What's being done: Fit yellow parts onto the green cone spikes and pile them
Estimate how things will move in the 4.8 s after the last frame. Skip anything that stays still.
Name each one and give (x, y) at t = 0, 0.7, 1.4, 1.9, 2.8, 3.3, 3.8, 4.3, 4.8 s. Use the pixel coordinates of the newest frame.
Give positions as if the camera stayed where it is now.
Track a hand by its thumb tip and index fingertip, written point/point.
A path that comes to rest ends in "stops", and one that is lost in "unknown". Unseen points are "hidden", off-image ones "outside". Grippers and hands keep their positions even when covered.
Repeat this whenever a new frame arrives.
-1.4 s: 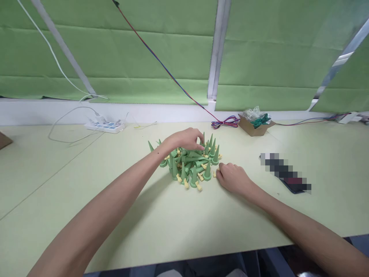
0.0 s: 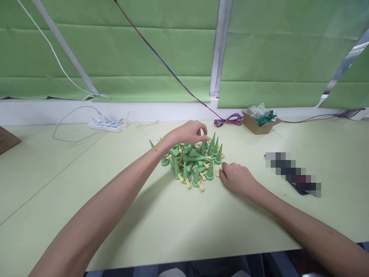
green cone spike: (196, 158) (196, 158) (196, 158) (196, 158) (202, 160) (202, 161) (205, 164) stops
left hand: (210, 140)/(207, 138) (201, 140)/(201, 140) (194, 151)/(195, 150) (196, 150)/(194, 150) (190, 151)/(197, 148) (192, 154)/(195, 152) (189, 161)/(193, 160) (191, 163)/(194, 160) (198, 156)/(196, 152)

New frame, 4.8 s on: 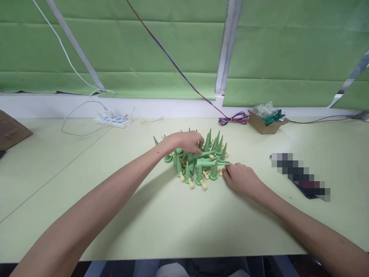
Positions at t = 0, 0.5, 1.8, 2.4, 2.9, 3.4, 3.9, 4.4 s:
green cone spike: (198, 145) (194, 144) (189, 141) (189, 139) stops
left hand: (201, 154)/(199, 150) (190, 151)/(197, 147) (187, 142)/(186, 143) (188, 130)/(188, 131) (184, 129)/(188, 130) (176, 128)/(175, 130) (178, 132)/(169, 140) (177, 137)/(177, 136)
right hand: (226, 169)/(229, 176) (227, 168)/(230, 176) (223, 168)/(234, 176) (225, 166)/(231, 176) (221, 163)/(225, 171) (221, 164)/(221, 170) stops

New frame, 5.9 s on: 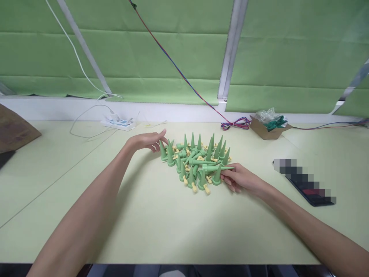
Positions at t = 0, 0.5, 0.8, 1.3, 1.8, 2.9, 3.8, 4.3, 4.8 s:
green cone spike: (214, 168) (214, 168) (214, 168) (215, 168) (217, 169) (224, 164) (226, 168) (221, 169) (214, 175)
left hand: (170, 132)/(168, 147) (170, 135)/(168, 147) (171, 131)/(169, 143) (179, 155)/(182, 154) (175, 158)/(169, 160) (226, 179)/(220, 185) (229, 179)/(223, 185) (230, 187)/(228, 191) (213, 170)/(211, 174)
right hand: (219, 171)/(224, 180) (219, 172)/(223, 180) (219, 171)/(224, 180) (220, 171)/(224, 176) (220, 169)/(221, 177) (232, 174)/(229, 176) (231, 171)/(235, 175) (226, 171)/(226, 176) (231, 174)/(226, 172)

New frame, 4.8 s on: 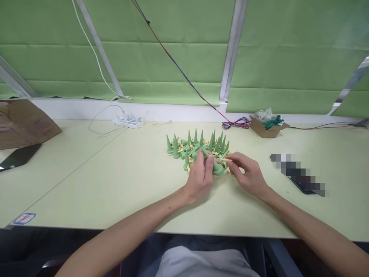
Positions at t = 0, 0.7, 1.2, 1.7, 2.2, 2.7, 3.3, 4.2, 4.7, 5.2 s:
green cone spike: (213, 162) (214, 158) (216, 159) (219, 162) (220, 162) (224, 156) (224, 166) (221, 164) (224, 160) (226, 160)
left hand: (212, 157)/(211, 162) (216, 160)/(216, 159) (217, 162)/(220, 161) (220, 166)/(225, 164) (219, 165)/(226, 163) (221, 165)/(222, 162) (227, 167)/(219, 176) (217, 157)/(218, 173) (227, 168)/(224, 172) (223, 165)/(223, 165)
right hand: (229, 162)/(225, 161) (229, 164)/(224, 162) (227, 164)/(223, 165) (228, 160)/(230, 170) (224, 161)/(231, 172) (232, 156)/(233, 165) (232, 159)/(237, 171) (229, 163)/(228, 169) (230, 161)/(238, 176) (231, 156)/(235, 170)

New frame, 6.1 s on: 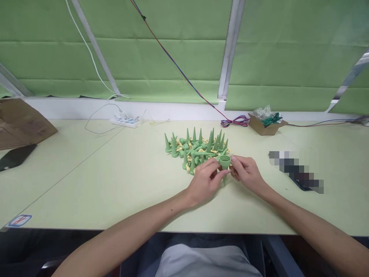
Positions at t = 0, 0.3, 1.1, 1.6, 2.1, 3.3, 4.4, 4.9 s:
green cone spike: (224, 165) (225, 161) (221, 164) (224, 159) (224, 156) (220, 162) (222, 166) (223, 160)
left hand: (228, 170)/(221, 177) (224, 167)/(224, 169) (220, 156)/(219, 171) (225, 164)/(224, 166) (222, 162)/(220, 159) (209, 148)/(213, 171) (223, 160)/(220, 172) (224, 168)/(223, 163)
right hand: (231, 157)/(238, 174) (231, 156)/(236, 173) (228, 162)/(225, 169) (227, 158)/(236, 172) (232, 153)/(234, 168) (227, 158)/(228, 167) (227, 157)/(232, 169) (230, 154)/(235, 171)

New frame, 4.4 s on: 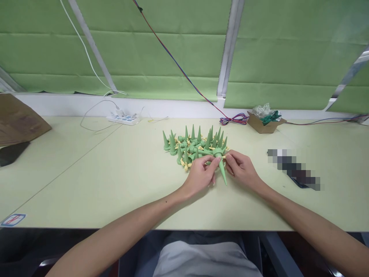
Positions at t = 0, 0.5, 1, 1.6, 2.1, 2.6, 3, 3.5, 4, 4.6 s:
green cone spike: (221, 164) (222, 158) (221, 161) (219, 159) (220, 159) (220, 165) (221, 167) (222, 158) (225, 158) (221, 163)
left hand: (222, 158)/(219, 170) (222, 166)/(222, 161) (217, 153)/(216, 170) (222, 160)/(218, 166) (221, 163)/(221, 161) (220, 155)/(215, 174) (225, 159)/(218, 169) (226, 165)/(221, 165) (216, 154)/(219, 170) (219, 154)/(219, 170)

